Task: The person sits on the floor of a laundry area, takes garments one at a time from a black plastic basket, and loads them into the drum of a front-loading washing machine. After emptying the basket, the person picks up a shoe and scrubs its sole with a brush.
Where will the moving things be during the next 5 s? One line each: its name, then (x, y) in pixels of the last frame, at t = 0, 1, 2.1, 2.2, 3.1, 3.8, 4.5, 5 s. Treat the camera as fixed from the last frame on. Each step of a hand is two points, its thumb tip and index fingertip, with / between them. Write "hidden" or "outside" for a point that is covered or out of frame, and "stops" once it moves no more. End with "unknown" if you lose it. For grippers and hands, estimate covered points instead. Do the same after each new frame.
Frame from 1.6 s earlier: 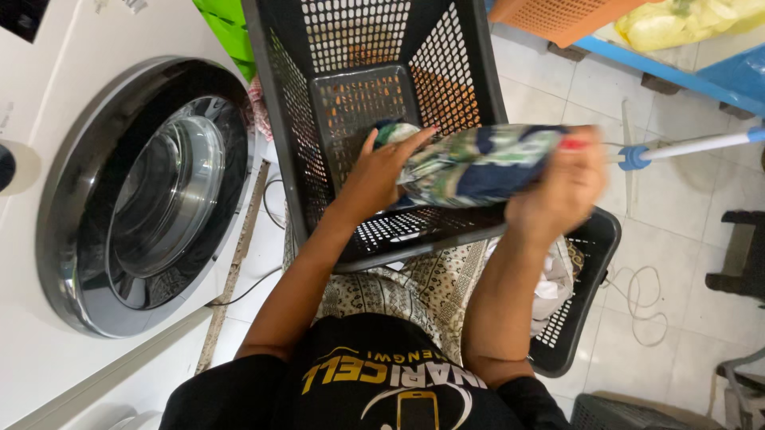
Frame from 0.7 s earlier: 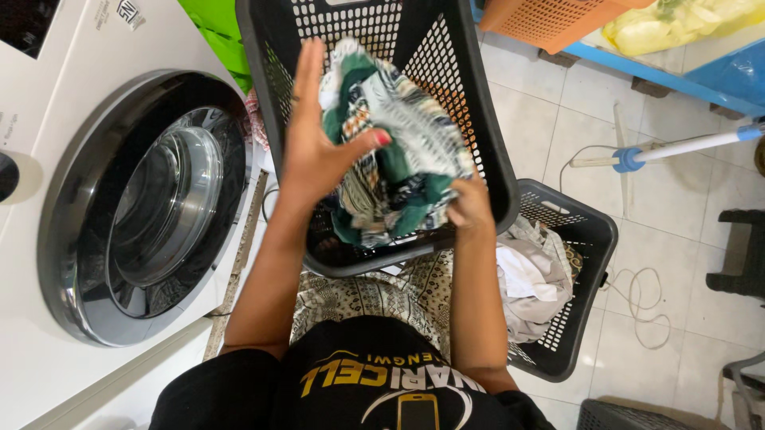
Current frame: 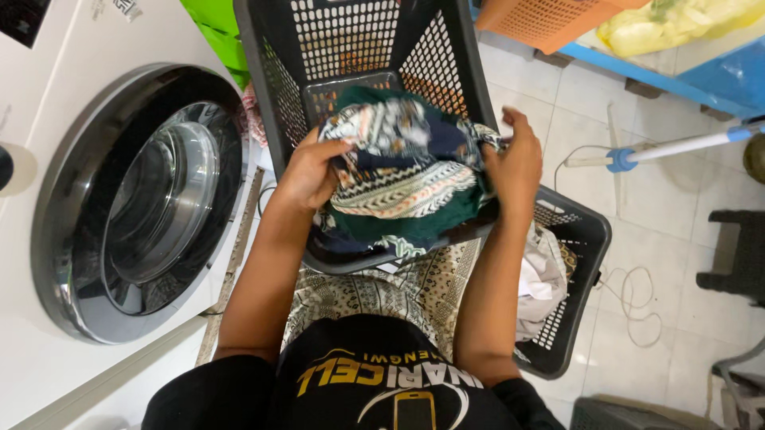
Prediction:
navy patterned garment: (404, 170) (361, 149) (364, 160) (359, 160) (466, 160) (390, 153) (433, 177) (359, 181)
left hand: (343, 143)/(352, 123) (304, 81)/(310, 66) (342, 107)/(356, 102) (297, 73)/(310, 88) (291, 111)/(312, 80) (327, 99)/(339, 89) (447, 212)/(451, 172) (350, 133)/(368, 80)
right hand: (486, 141)/(502, 114) (457, 139)/(451, 139) (388, 185)/(395, 173) (413, 178)/(427, 166) (643, 131)/(666, 145) (462, 125)/(480, 124) (512, 107)/(498, 122) (388, 187)/(385, 181)

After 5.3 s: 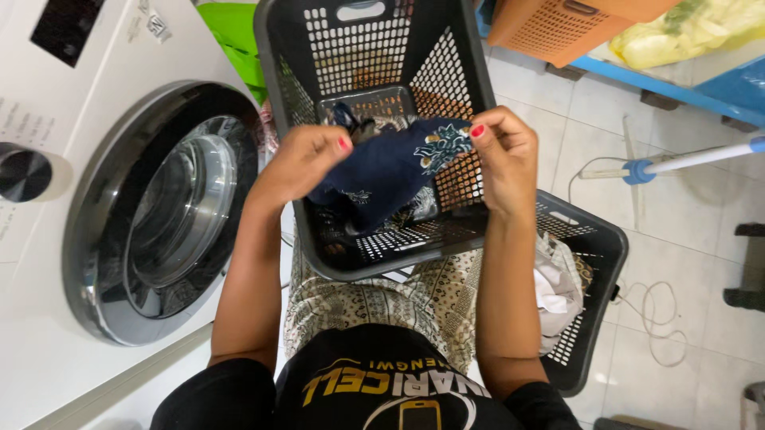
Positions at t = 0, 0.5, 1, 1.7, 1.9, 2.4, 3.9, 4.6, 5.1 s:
navy patterned garment: (388, 173) (362, 168) (374, 168) (395, 154) (413, 181) (379, 161) (387, 150) (497, 151) (542, 148)
left hand: (357, 142)/(352, 148) (358, 154)/(384, 122) (389, 165)/(399, 113) (391, 174)/(362, 101) (383, 163)/(389, 113) (358, 124)/(369, 91) (401, 183)/(378, 103) (386, 166)/(400, 141) (373, 244)/(372, 241)
right hand: (481, 129)/(480, 132) (364, 192)/(358, 178) (369, 187)/(362, 172) (482, 130)/(486, 130) (489, 124)/(496, 135) (505, 162)/(509, 168) (397, 189)/(408, 180) (642, 122)/(642, 117) (706, 116)/(725, 98)

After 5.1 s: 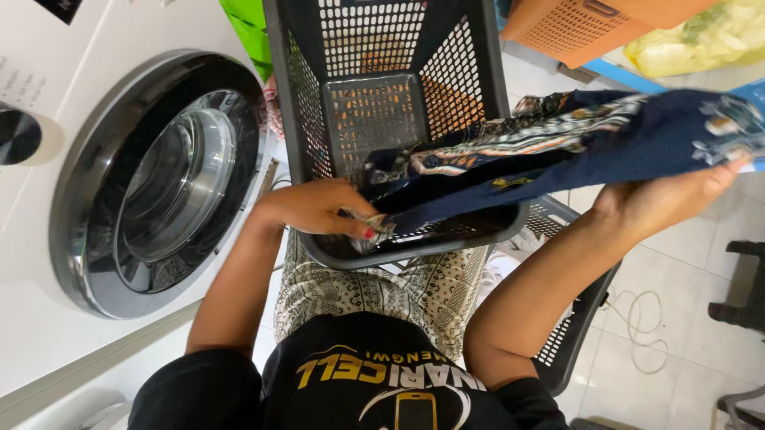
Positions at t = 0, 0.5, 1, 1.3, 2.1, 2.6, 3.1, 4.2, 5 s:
navy patterned garment: (550, 149) (409, 160) (394, 160) (387, 175) (387, 145) (407, 146) (505, 190) (448, 204) (542, 266)
left hand: (370, 233)/(370, 230) (386, 197)/(398, 125) (288, 195)/(367, 152) (353, 184)/(414, 126) (357, 170)/(368, 84) (356, 169)/(331, 77) (387, 211)/(390, 203) (376, 222)/(390, 203) (292, 147)/(255, 111)
right hand: (718, 131)/(739, 114) (500, 133)/(495, 140) (546, 129)/(551, 128) (400, 219)/(384, 189) (366, 224)/(358, 203) (514, 179)/(537, 141) (661, 211)/(670, 195) (481, 235)/(509, 232) (357, 246)/(374, 208)

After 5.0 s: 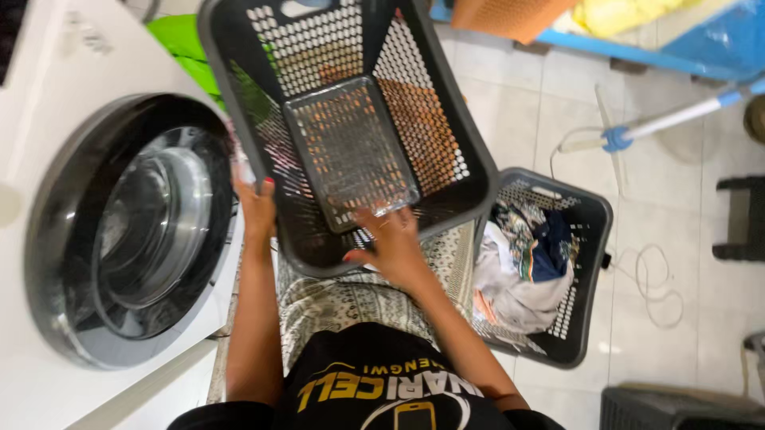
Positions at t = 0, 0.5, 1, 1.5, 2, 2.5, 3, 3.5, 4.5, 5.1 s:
large black laundry basket: (347, 137) (391, 104) (403, 72) (406, 69) (396, 76) (390, 63) (383, 77) (383, 63) (469, 129) (469, 129)
round washing machine door: (134, 233) (134, 233) (134, 233) (134, 233) (134, 233) (134, 233) (134, 233) (166, 241) (247, 292) (229, 426)
left hand: (270, 172)/(227, 144) (398, 163)/(387, 157) (404, 150)/(372, 138) (360, 149)/(333, 109) (359, 180)/(334, 141) (349, 208)/(321, 164) (343, 197)/(315, 160) (218, 150)/(196, 132) (348, 269)/(342, 244) (376, 362)/(367, 362)
right hand: (350, 257)/(360, 216) (400, 182)/(407, 168) (464, 130)/(476, 136) (478, 128)/(484, 130) (395, 147)/(401, 144) (365, 191)/(362, 164) (403, 200)/(402, 175) (425, 180)/(425, 157) (480, 315)/(484, 297) (472, 286)/(485, 249)

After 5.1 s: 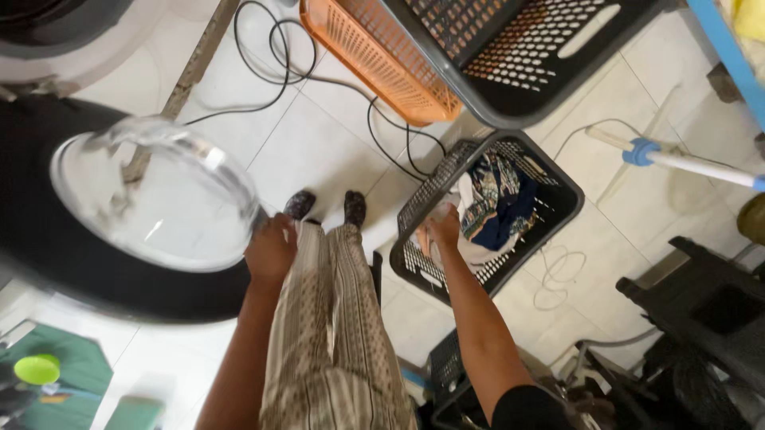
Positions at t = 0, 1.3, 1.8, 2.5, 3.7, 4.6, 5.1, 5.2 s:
shallow black laundry basket: (488, 217) (413, 212) (304, 171) (295, 135) (303, 132) (296, 109) (310, 108) (317, 109)
left hand: (296, 223)/(288, 218) (354, 203)/(359, 191) (250, 244)/(246, 223) (260, 210)/(250, 217) (248, 194)/(237, 181) (253, 181)/(242, 177) (252, 165)/(245, 156) (248, 158)/(239, 147)
right hand: (417, 205)/(450, 180) (396, 284)/(388, 263) (362, 248)/(336, 237) (360, 192)/(335, 195) (396, 30)/outside outside outside (418, 12)/outside

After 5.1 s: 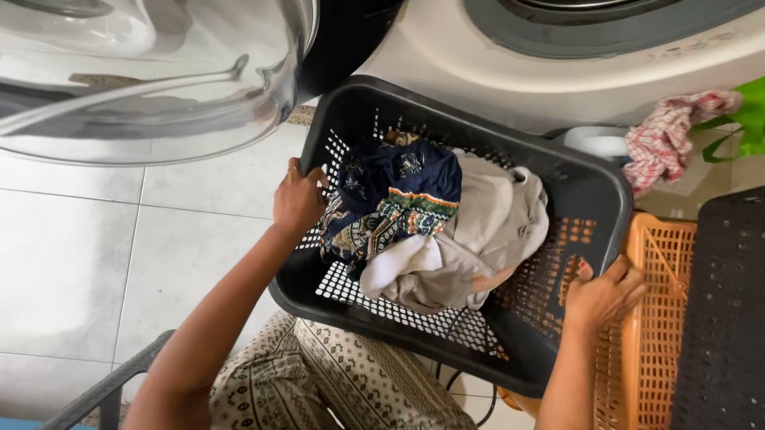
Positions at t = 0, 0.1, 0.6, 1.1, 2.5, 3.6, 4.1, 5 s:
navy patterned garment: (388, 197) (388, 197) (405, 202) (585, 176) outside hidden hidden outside
shallow black laundry basket: (448, 236) (454, 248) (451, 267) stops
beige garment: (480, 233) (480, 233) (480, 233) (480, 233) (480, 233) (420, 194) (448, 181) (478, 241)
left hand: (316, 193)/(323, 182) (322, 186)/(330, 171) (362, 184)/(373, 152) (407, 183)/(411, 148) (415, 217)/(401, 178) (398, 224)/(407, 210) (379, 186)/(378, 146) (447, 252)/(437, 182)
right hand: (588, 271)/(622, 266) (581, 284)/(616, 279) (434, 229)/(460, 184) (620, 183)/(688, 185) outside (410, 225)/(459, 145) (484, 199)/(512, 147) (499, 217)/(514, 181)

